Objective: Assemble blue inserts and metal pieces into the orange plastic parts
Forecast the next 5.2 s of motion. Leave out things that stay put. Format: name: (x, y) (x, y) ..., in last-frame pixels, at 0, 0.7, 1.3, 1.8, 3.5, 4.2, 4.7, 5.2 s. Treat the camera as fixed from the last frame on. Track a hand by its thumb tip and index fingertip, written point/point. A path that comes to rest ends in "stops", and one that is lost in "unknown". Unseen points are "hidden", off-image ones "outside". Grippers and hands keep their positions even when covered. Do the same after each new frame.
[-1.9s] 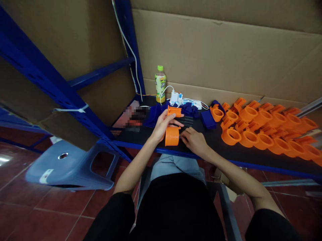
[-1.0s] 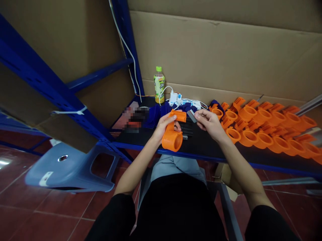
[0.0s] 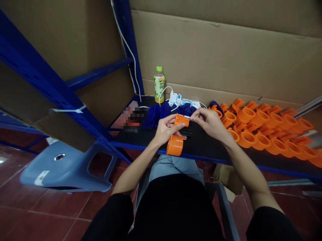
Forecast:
orange plastic ring frame: (176, 139) (165, 130) (168, 133) (175, 134) (173, 132) (176, 132) (173, 132) (177, 135)
small metal blade: (185, 117) (168, 105) (172, 109) (176, 112) hidden (165, 110) (163, 110) (167, 111)
black plastic strip: hidden hidden (185, 124) (185, 115) (173, 112) (168, 113) (167, 112) (170, 113)
small blue plastic insert: hidden hidden hidden hidden (190, 106) (176, 110) (174, 113) (175, 114)
left hand: (186, 124)/(183, 117) (170, 110)/(168, 111) (175, 115)/(171, 114) (181, 119)/(175, 116) (171, 109)/(175, 112) (172, 110)/(167, 112) (169, 109)/(165, 113) (172, 111)/(169, 114)
right hand: (191, 117)/(192, 119) (179, 121)/(181, 121) (182, 127)/(184, 124) (188, 119)/(190, 116) (187, 103)/(186, 103) (180, 110)/(176, 108) (176, 119)/(172, 111) (179, 117)/(173, 111)

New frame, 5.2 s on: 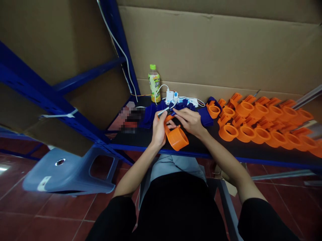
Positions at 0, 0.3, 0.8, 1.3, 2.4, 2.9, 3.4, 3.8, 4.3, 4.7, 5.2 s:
orange plastic ring frame: (175, 135) (173, 135) (177, 134) (170, 133) (175, 126) (173, 126) (174, 126) (175, 126) (174, 124) (174, 122) (175, 122)
small blue plastic insert: (172, 113) (171, 114) (173, 110) hidden (160, 111) (159, 112) (160, 114) (169, 121) (170, 124) stops
blue plastic cover: hidden hidden hidden (204, 117) (180, 112) (174, 112) (175, 114) (181, 119) (182, 121) stops
left hand: (168, 110)/(166, 113) (168, 110)/(166, 113) (167, 109)/(171, 112) (167, 108)/(172, 113) (166, 110)/(164, 109) (164, 108)/(163, 105) (169, 112)/(162, 105) (180, 122)/(169, 106) (182, 127)/(170, 106) (182, 125)/(169, 105) (181, 130)/(171, 106)
right hand: (176, 116)/(170, 110) (175, 118)/(169, 113) (178, 115)/(173, 109) (197, 99)/(196, 106) (181, 116)/(183, 114) (178, 122)/(179, 116) (178, 124)/(180, 116) (179, 116)/(179, 113) (179, 116)/(177, 115) (181, 114)/(179, 114) (182, 114)/(180, 114)

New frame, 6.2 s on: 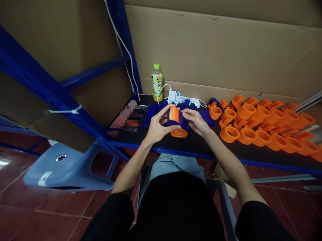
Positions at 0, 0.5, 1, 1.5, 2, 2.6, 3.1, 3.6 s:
orange plastic ring frame: (176, 122) (180, 122) (179, 122) (176, 120) (221, 103) (217, 103) (220, 103) (219, 104)
small blue plastic insert: (173, 123) (174, 124) (173, 124) (158, 112) hidden hidden hidden hidden
blue plastic cover: (184, 120) (188, 120) (187, 120) (172, 108) (222, 92) (217, 93) (220, 94) (220, 94)
left hand: (182, 130)/(176, 106) (183, 129)/(177, 106) (184, 129)/(175, 106) (166, 110)/(157, 102) (176, 116)/(173, 108) (178, 117)/(178, 112) (178, 118)/(179, 113) (180, 119)/(181, 116)
right hand: (182, 115)/(182, 115) (182, 115)/(181, 114) (182, 113)/(181, 115) (178, 132)/(173, 110) (217, 104)/(225, 98) (212, 105)/(222, 98) (217, 104)/(225, 97) (215, 104)/(224, 98)

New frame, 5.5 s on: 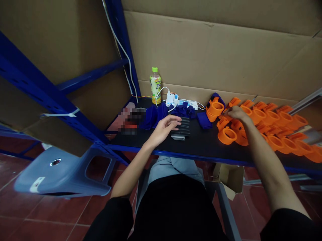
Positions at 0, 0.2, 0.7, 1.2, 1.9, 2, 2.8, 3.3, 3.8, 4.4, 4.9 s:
orange plastic ring frame: hidden (230, 107) (186, 114) (173, 128) (169, 133) (169, 132) (170, 135) (172, 135) (176, 141) (169, 133) (170, 133)
small metal blade: (178, 138) (178, 138) (178, 138) (179, 138) (180, 138) (180, 137) (190, 117) (190, 118) (185, 119) (172, 108) (173, 110)
left hand: (179, 122)/(180, 120) (179, 122)/(181, 121) (181, 122)/(180, 113) (174, 116)/(171, 115) (171, 113)/(169, 121) (171, 113)/(169, 121) (172, 113)/(172, 126) (176, 117)/(174, 126) (184, 125)/(183, 128) (172, 114)/(171, 120) (173, 114)/(171, 119)

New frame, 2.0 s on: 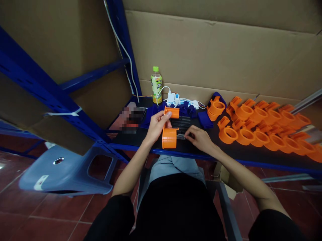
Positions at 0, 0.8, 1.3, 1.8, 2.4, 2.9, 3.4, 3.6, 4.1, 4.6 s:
orange plastic ring frame: (170, 131) (171, 134) (173, 135) (177, 140) (170, 132) (171, 133) (171, 132) (171, 133) (175, 137) (169, 131)
small metal blade: (181, 137) (191, 116) (190, 117) (186, 118) (173, 108) (174, 109) (174, 109) (174, 111) (176, 114) (170, 108)
black plastic strip: hidden hidden hidden hidden hidden (185, 121) (185, 120) (187, 113) (179, 117) (171, 111)
left hand: (172, 113)/(170, 121) (173, 113)/(173, 126) (177, 117)/(175, 126) (185, 125)/(184, 127) (173, 113)/(172, 120) (174, 114)/(172, 119) (174, 114)/(173, 118) (174, 114)/(173, 120) (181, 120)/(177, 123) (169, 111)/(168, 118)
right hand: (186, 136)/(186, 137) (194, 116)/(196, 118) (193, 118)/(195, 120) (187, 119)/(193, 122) (187, 117)/(190, 117) (187, 127)/(187, 123) (188, 123)/(188, 121) (188, 116)/(189, 114) (180, 120)/(180, 117) (189, 112)/(188, 112)

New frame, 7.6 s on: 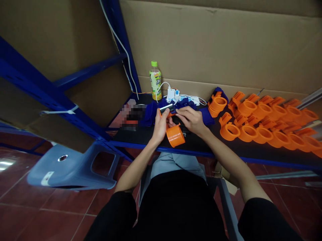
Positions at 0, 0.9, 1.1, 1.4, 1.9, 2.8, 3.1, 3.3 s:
orange plastic ring frame: (174, 133) (176, 129) (176, 130) (175, 128) (174, 130) (168, 127) stops
small blue plastic insert: (174, 111) (176, 106) (170, 110) (163, 107) (163, 107) (154, 106) (156, 108) (157, 108)
left hand: (169, 108)/(165, 113) (171, 109)/(173, 116) (172, 109)/(170, 118) (165, 107)/(167, 112) (166, 108)/(169, 112) (160, 105)/(166, 107) (163, 107)/(167, 108) (165, 108)/(167, 108)
right hand: (177, 116)/(173, 113) (179, 113)/(177, 106) (177, 117)/(173, 110) (181, 112)/(176, 106) (184, 110)/(180, 110) (178, 120)/(176, 120) (184, 110)/(181, 107) (187, 105)/(183, 98)

